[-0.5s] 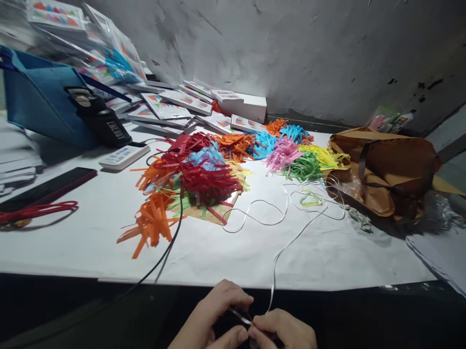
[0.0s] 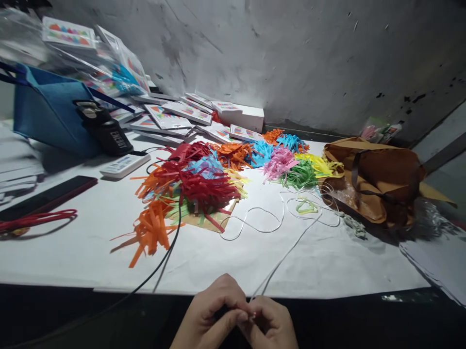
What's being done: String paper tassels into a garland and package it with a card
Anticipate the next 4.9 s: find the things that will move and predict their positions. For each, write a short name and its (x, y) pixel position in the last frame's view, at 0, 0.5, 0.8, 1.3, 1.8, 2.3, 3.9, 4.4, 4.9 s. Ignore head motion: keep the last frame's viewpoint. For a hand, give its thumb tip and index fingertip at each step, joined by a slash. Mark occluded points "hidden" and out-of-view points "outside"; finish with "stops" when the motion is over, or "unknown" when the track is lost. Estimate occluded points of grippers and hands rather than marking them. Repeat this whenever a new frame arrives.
white string: (280, 260) (281, 262) (276, 225) (272, 224) (276, 227) (279, 242) hidden (267, 191) hidden
thin metal needle: (230, 291) (224, 254) (213, 225) (178, 217) (237, 251) hidden hidden hidden hidden
bunch of red paper tassels: (204, 186) (204, 186) (204, 186) (204, 186) (204, 186) (204, 186) (204, 186) (204, 186) (174, 160)
black cable: (162, 260) (162, 260) (162, 260) (162, 260) (162, 260) (162, 260) (162, 260) outside outside
left hand: (244, 307)/(247, 319) (216, 243)/(214, 251) (201, 224)/(205, 225) (166, 215)/(170, 215) (227, 243)/(233, 247) (211, 269)/(216, 276) (184, 241)/(193, 235) (113, 194)/(125, 202) (61, 139)/(85, 140)

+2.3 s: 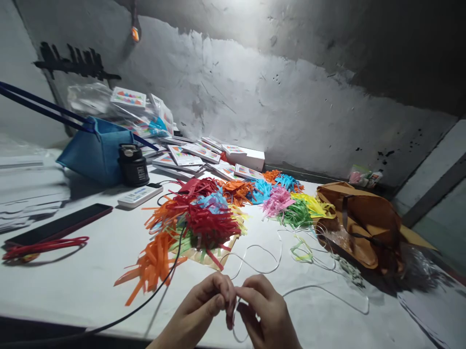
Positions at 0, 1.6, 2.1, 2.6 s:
white string: (280, 276) hidden (269, 228) hidden
bunch of red paper tassels: (211, 223) (211, 223) (211, 223) (190, 195)
black cable: (154, 293) (154, 293) outside (2, 220)
left hand: (223, 297)/(225, 306) (188, 276)/(197, 270) (138, 224)/(144, 232) (120, 178)/(134, 178)

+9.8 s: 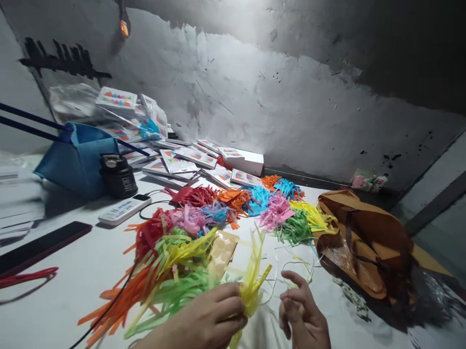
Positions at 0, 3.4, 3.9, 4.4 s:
yellow paper tassel: (251, 281) (180, 262) stops
pink paper tassel: (189, 219) (195, 345) outside outside
left hand: (235, 330)/(250, 337) (208, 309)/(211, 308) (207, 314)/(209, 311) (209, 347)/outside

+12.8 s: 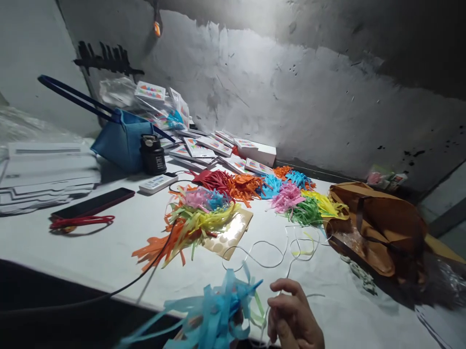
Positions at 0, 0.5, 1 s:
light blue paper tassel: hidden (223, 322) (238, 327)
light green paper tassel: (256, 312) (252, 291) (253, 291)
right hand: (276, 312)/(265, 308) (266, 313)/(257, 318) (288, 305)/(281, 310)

